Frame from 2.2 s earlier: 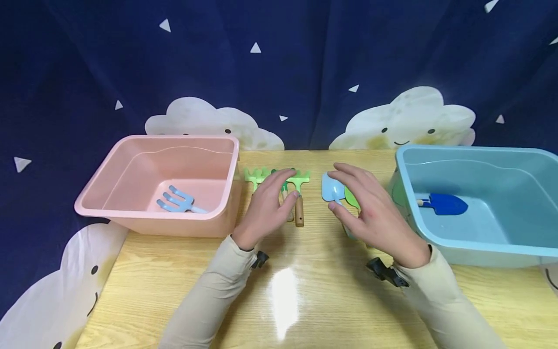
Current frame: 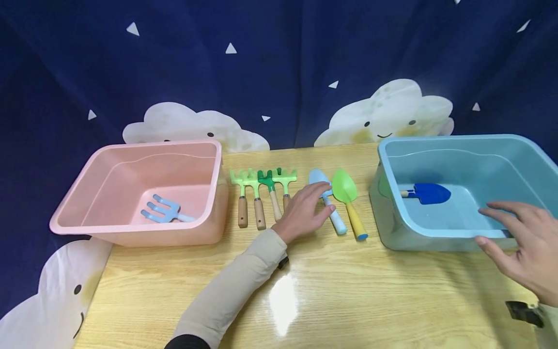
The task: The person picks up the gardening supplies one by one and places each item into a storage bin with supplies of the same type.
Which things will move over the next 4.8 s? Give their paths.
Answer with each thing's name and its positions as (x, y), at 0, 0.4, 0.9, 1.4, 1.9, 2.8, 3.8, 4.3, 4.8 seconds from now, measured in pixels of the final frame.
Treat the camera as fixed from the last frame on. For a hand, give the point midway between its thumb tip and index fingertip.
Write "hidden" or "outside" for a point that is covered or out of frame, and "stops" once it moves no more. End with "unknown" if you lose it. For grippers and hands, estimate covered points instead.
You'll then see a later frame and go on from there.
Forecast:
blue plastic bin: (466, 192) (466, 191) (466, 189) (465, 186) (465, 185) (464, 179) (468, 180) (479, 179) (476, 177)
left hand: (335, 195) (332, 198) (330, 194) (328, 188) (329, 189) (331, 206) stops

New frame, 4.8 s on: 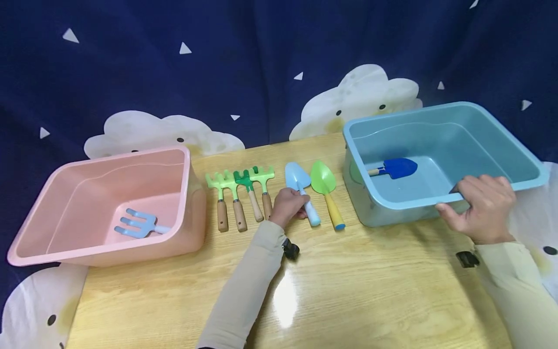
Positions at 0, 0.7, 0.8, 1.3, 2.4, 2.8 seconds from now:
light blue trowel: (302, 192) (302, 190) (302, 189) (302, 187) (298, 172) (297, 164)
left hand: (308, 200) (308, 197) (307, 197) (307, 194) (301, 183) (299, 173)

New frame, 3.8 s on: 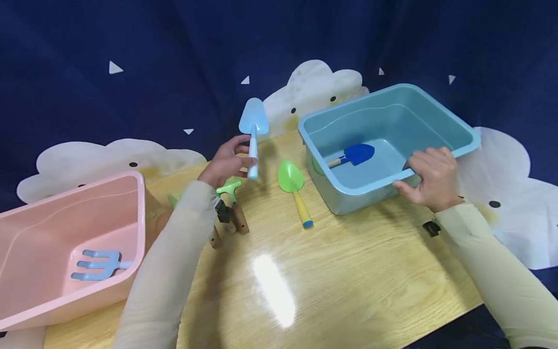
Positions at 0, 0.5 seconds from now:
light blue trowel: (254, 134) (251, 122)

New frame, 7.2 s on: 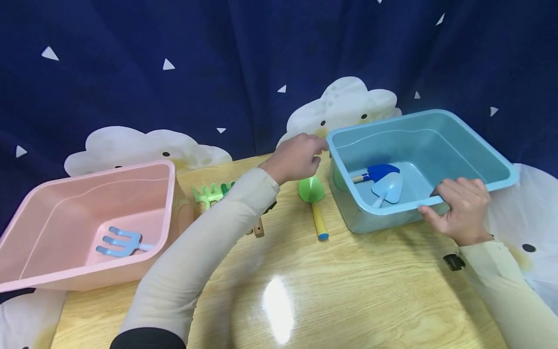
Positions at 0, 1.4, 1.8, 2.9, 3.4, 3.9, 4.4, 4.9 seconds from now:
left hand: (324, 154) (321, 202) (319, 213) (307, 213) (311, 205) stops

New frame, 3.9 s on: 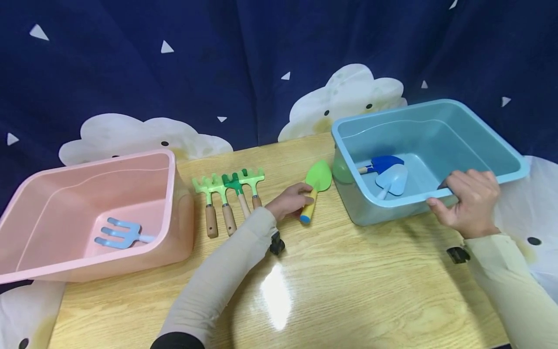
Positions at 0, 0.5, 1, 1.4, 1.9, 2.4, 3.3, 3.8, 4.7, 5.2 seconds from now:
green trowel with yellow handle: (315, 191) (315, 192) (316, 192) (315, 190) (316, 190) (316, 191) (317, 190) (317, 192) (303, 173) (292, 160)
left hand: (316, 195) (318, 195) (318, 198) (318, 197) (319, 197) (319, 197) (320, 198) (320, 198) (304, 185) (291, 172)

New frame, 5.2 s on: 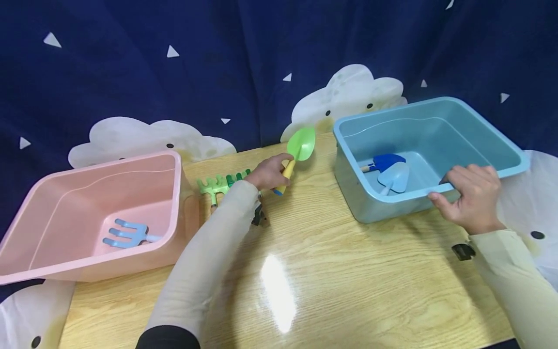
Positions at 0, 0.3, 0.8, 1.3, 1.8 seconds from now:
green trowel with yellow handle: (295, 159) (294, 158) (294, 149) (292, 141) (287, 129)
left hand: (294, 171) (292, 169) (292, 162) (291, 154) (283, 143)

